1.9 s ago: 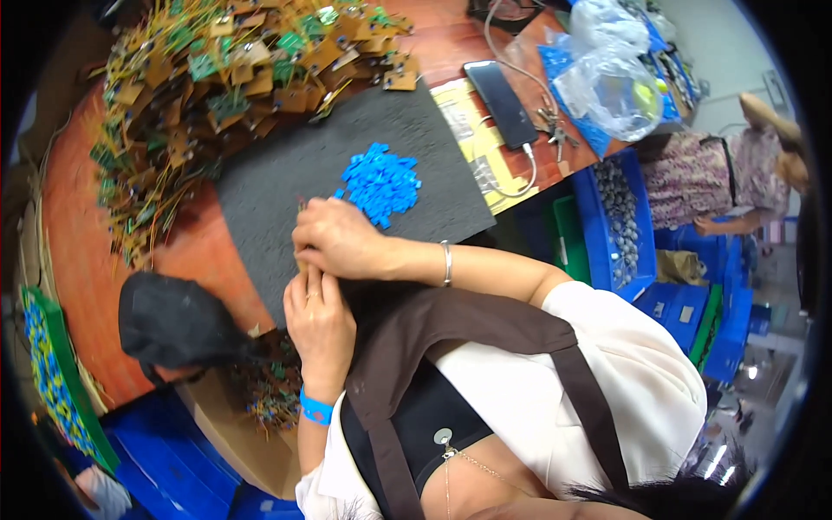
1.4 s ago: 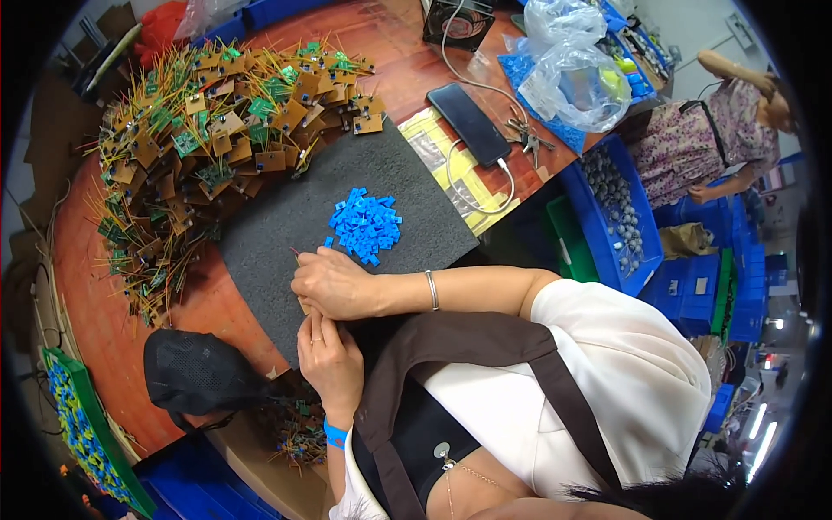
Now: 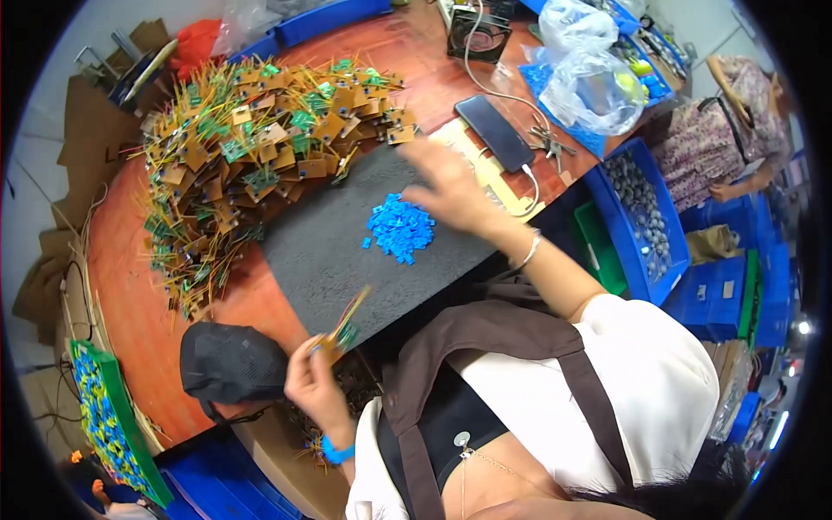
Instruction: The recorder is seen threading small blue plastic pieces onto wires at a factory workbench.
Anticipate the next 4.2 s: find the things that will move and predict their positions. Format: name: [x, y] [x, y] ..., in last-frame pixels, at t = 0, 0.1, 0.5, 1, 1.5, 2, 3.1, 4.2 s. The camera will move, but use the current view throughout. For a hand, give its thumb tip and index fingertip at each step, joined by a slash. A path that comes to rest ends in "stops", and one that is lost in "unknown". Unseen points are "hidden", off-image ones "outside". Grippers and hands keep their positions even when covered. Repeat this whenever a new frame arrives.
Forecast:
brown and green circuit board with wires: [335, 343] [311, 387] hidden hidden hidden hidden hidden hidden
brown and green circuit board with wires: hidden hidden hidden hidden hidden hidden [310, 229] [342, 299]
left hand: [322, 347]/[322, 339] [291, 382]/[294, 373] [301, 381]/[284, 362] [357, 147]/[322, 122] [349, 134]/[348, 97] [321, 164]/[315, 152] [322, 245]/[306, 227] [377, 326]/[373, 305]
right hand: [412, 192]/[419, 140] [384, 235]/[373, 187] [374, 257]/[361, 225] [375, 257]/[363, 236] [373, 258]/[361, 237] [378, 254]/[365, 234] [382, 241]/[371, 221] [374, 241]/[368, 237]

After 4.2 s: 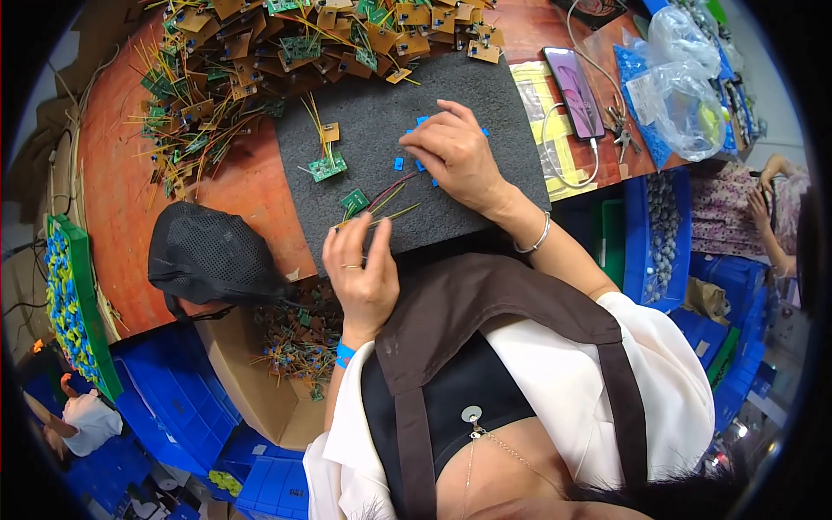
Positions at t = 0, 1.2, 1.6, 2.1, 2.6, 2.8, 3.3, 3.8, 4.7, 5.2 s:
brown and green circuit board with wires: [355, 207] [367, 217] [366, 217] [365, 220] [367, 221] [367, 220] [361, 224] [344, 218] [330, 204] [339, 206]
small blue plastic piece: [399, 164] [399, 164] [399, 162] [390, 172] [390, 181] [371, 208] hidden hidden hidden hidden
left hand: [384, 248]/[389, 223] [393, 238]/[387, 220] [392, 241]/[375, 219] [389, 245]/[375, 224] [385, 246]/[371, 227] [387, 245]/[372, 226] [389, 245]/[374, 225] [373, 243]/[361, 225] [371, 228]/[342, 209] [377, 229]/[351, 210]
right hand: [413, 152]/[408, 146] [423, 130]/[426, 125] [406, 170]/[408, 162] [401, 177]/[400, 170] [397, 185]/[399, 178] [380, 208]/[384, 199] [370, 216]/[376, 209] [360, 224]/[361, 215] [340, 210]/[349, 199] [350, 209]/[357, 198]

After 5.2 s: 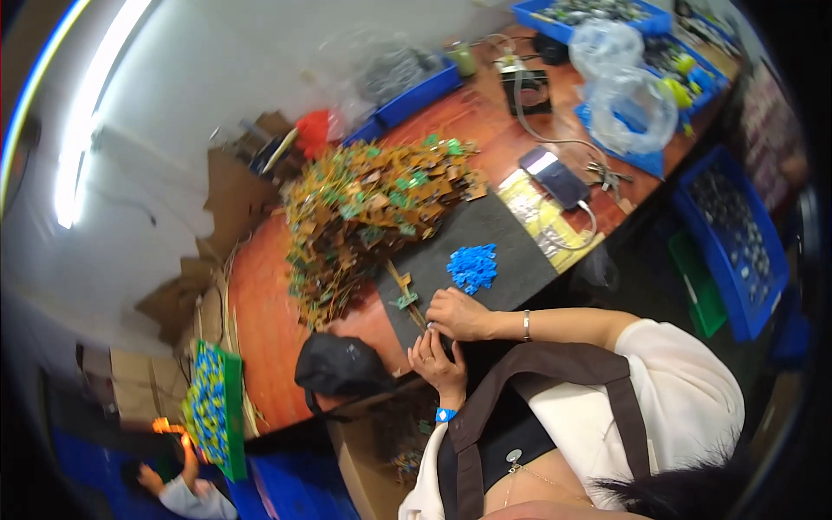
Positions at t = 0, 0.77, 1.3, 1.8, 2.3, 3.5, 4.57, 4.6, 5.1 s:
brown and green circuit board with wires: [426, 329] [434, 333] [430, 333] [433, 345] hidden hidden hidden hidden hidden
brown and green circuit board with wires: [406, 292] [406, 292] [406, 292] [406, 292] [406, 292] [435, 318] [442, 328] stops
left hand: [457, 340]/[435, 330] [468, 341]/[442, 330] [456, 348]/[432, 333] [429, 364]/[432, 342] [375, 446]/[364, 431] [447, 348]/[442, 322] [456, 344]/[448, 324] stops
right hand: [434, 329]/[437, 321] [443, 328]/[441, 321] [434, 334]/[440, 328] [438, 337]/[444, 330] [441, 311]/[440, 306] [453, 285]/[452, 280] [441, 320]/[443, 314] stops

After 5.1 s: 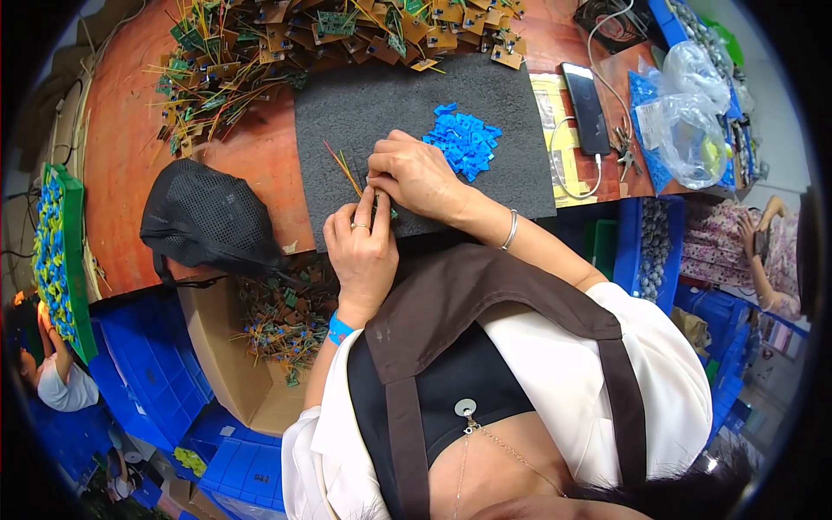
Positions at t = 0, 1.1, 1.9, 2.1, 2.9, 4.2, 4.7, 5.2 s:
brown circuit board with splayed wires: hidden hidden hidden hidden [348, 93] [374, 176] stops
brown and green circuit board with wires: hidden hidden hidden hidden [385, 56] [392, 78] stops
left hand: [384, 221]/[382, 193] [375, 220]/[378, 193] [251, 314]/[232, 286] [332, 205]/[326, 180] [335, 81]/[342, 78] [390, 200]/[376, 177] [389, 203]/[376, 178] [382, 206]/[374, 178]
right hand: [376, 182]/[382, 178] [416, 161]/[428, 111] [415, 154]/[417, 131] [411, 156]/[414, 134] [406, 162]/[409, 136] [424, 151]/[422, 135] [425, 148]/[429, 136] [447, 137]/[458, 135]

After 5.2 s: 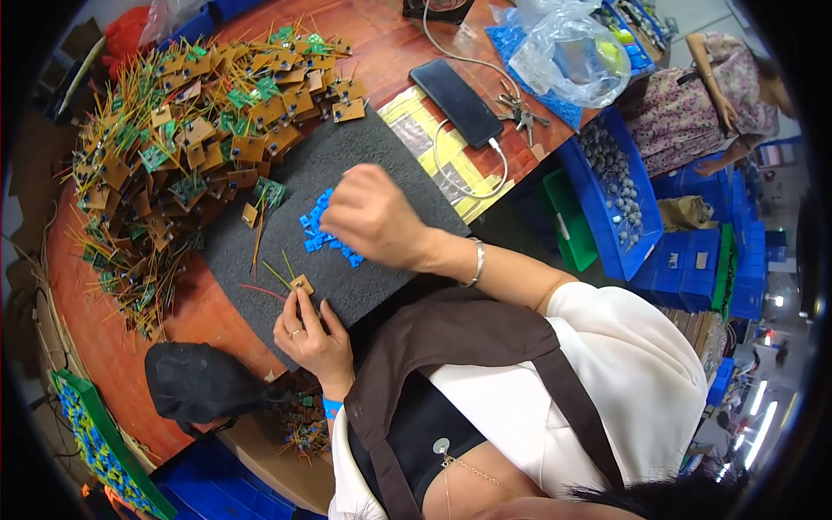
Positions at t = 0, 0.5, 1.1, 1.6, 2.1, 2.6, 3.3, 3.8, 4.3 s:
foldable smartphone: [456, 103] [456, 103] [456, 103] [457, 103] [459, 106] [462, 97] [472, 110] [474, 117] [472, 119]
right hand: [333, 225]/[341, 218] [464, 127]/[463, 108] [454, 78]/[454, 61] [454, 74]/[464, 60] [412, 90]/[437, 53] [422, 69]/[447, 56] [467, 107]/[494, 88] [470, 137]/[504, 102] [467, 145]/[500, 105]

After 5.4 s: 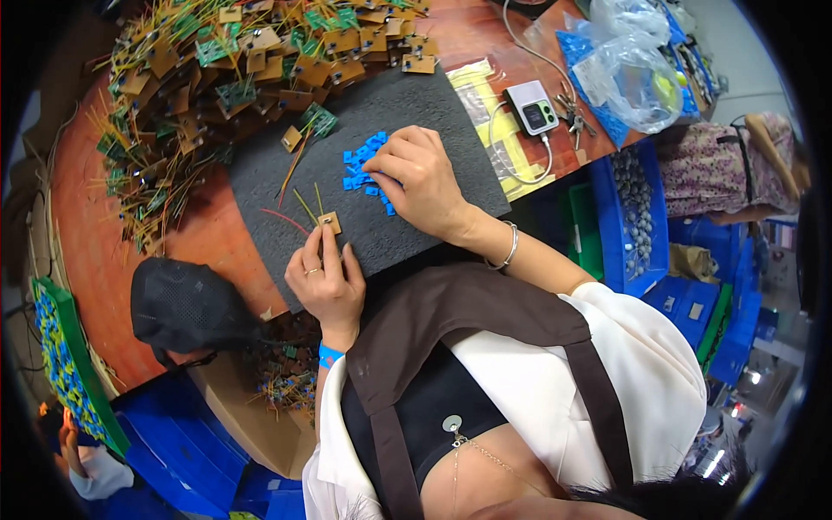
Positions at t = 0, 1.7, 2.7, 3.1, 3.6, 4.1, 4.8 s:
small blue plastic piece: hidden hidden [343, 206] [341, 207] hidden hidden [330, 219]
right hand: [378, 176]/[376, 171] [345, 205]/[342, 199] [355, 204]/[351, 200] [349, 207]/[350, 202] [334, 224]/[339, 219] [332, 225]/[339, 223] [339, 222]/[345, 216]

